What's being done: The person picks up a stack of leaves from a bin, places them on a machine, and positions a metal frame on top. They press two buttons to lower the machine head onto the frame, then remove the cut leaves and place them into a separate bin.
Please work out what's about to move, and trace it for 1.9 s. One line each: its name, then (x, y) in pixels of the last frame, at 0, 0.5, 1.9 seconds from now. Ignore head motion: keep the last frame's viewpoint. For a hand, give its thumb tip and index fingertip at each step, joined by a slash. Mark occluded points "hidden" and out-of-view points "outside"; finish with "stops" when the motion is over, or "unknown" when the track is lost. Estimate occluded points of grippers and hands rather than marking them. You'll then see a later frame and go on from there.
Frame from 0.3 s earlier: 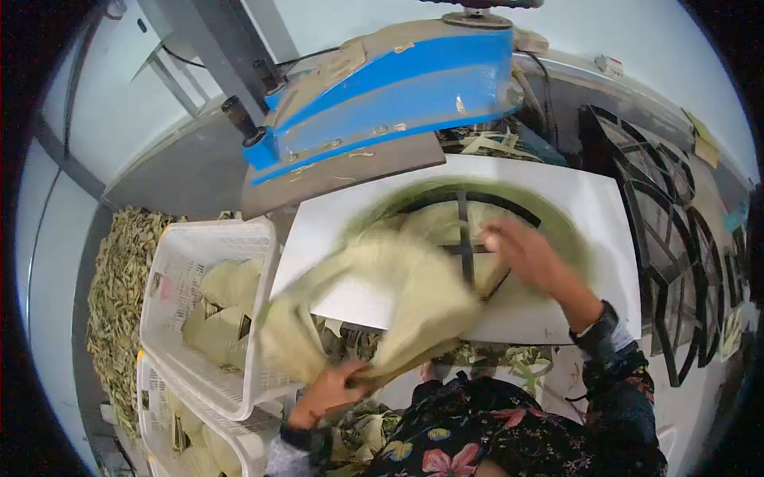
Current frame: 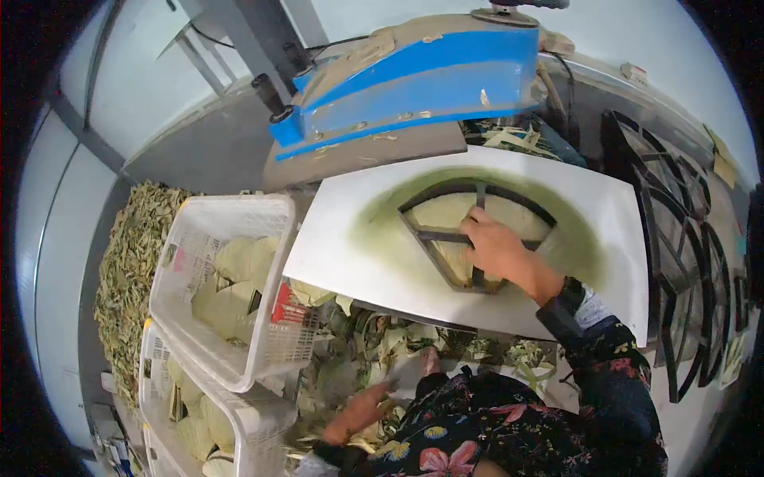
black fan-shaped metal cutting frame: (476, 235) (488, 275) (575, 286)
fan-shaped stack of leaves: (461, 229) (418, 351) hidden
left hand: (398, 402)/(395, 385) (402, 388)/(397, 371) (380, 461)/(390, 454)
right hand: (468, 252)/(468, 231) (510, 278)/(494, 253) outside/(467, 472)

